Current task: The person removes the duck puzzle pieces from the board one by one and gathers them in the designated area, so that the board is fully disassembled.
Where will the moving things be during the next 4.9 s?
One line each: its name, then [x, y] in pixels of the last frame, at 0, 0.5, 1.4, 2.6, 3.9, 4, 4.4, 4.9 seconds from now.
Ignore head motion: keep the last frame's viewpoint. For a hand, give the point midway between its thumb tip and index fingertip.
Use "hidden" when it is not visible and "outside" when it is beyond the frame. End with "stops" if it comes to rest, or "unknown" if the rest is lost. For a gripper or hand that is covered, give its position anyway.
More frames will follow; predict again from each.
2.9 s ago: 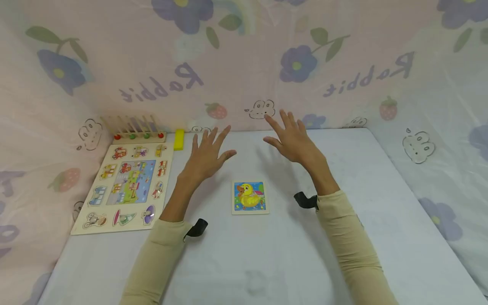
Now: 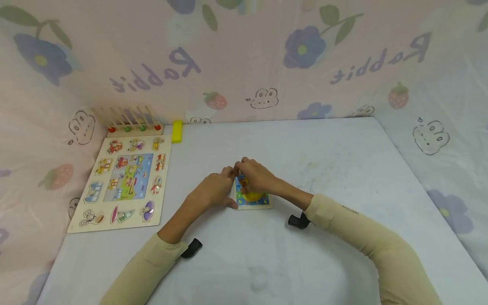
blue corner puzzle piece with orange beak: [239, 180] [240, 178] [258, 157] [274, 155] [274, 154] [274, 154] hidden hidden
right hand: [240, 185] [240, 185] [259, 157] [276, 153] [275, 153] [274, 150] [261, 152] [249, 169]

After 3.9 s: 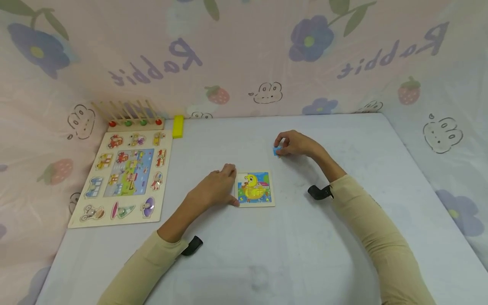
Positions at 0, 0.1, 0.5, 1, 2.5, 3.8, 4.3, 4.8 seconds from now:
puzzle piece with yellow duck head: [252, 178] [252, 178] [252, 178] [252, 178] [252, 176] [292, 148] stops
right hand: [279, 149] [278, 147] [264, 149] [251, 167] [255, 180] [295, 146] [296, 150] [296, 150]

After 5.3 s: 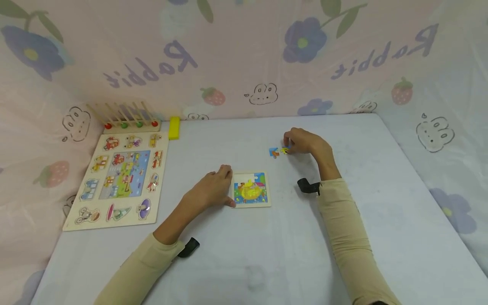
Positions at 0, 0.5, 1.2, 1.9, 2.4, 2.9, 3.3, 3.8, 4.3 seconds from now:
blue and green corner puzzle piece: [260, 178] [260, 178] [260, 178] [259, 177] [259, 177] [256, 175] [256, 173] [271, 151] [303, 137]
right hand: [290, 151] [290, 149] [267, 170] [260, 181] [260, 180] [255, 177] [258, 175] [274, 154] [304, 137]

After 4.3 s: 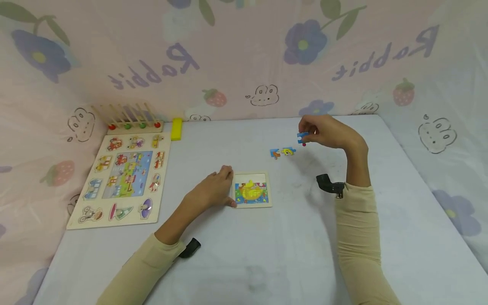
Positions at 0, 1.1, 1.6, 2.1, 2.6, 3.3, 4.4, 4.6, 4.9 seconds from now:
blue and green corner puzzle piece: [303, 137] [302, 148] stops
right hand: [304, 138] [303, 149] [302, 151] [300, 148] [285, 149] [255, 174] [248, 191] [247, 191] [244, 188]

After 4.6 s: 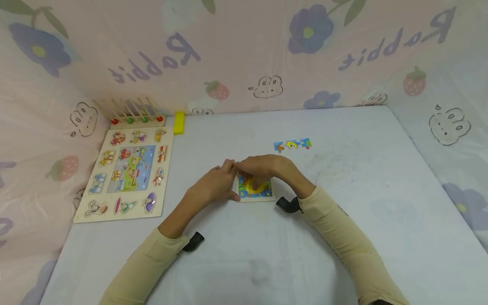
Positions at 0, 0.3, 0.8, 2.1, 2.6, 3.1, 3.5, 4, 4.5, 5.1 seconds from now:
blue-green edge puzzle piece with duck breast: [242, 182] [243, 181] [254, 170] [280, 159] [280, 158] [280, 158] [280, 158] [280, 157] hidden hidden
right hand: [250, 186] [247, 183] [255, 171] [287, 160] [288, 158] [288, 159] [287, 158] [287, 157] [275, 162] [258, 182]

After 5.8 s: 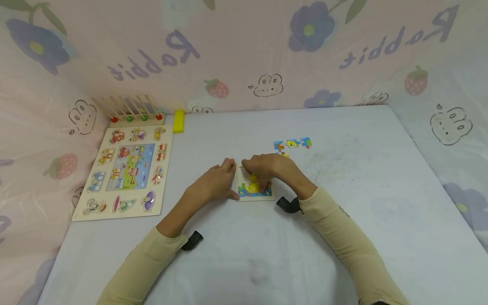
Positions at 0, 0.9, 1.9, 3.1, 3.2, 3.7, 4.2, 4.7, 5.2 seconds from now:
yellow duck body center puzzle piece: [254, 180] [254, 180] [273, 147] [295, 153] [295, 154] [294, 153] [295, 154] [297, 158] hidden
right hand: [257, 185] [256, 184] [272, 152] [300, 154] [300, 154] [298, 157] [298, 157] [289, 158] [267, 181]

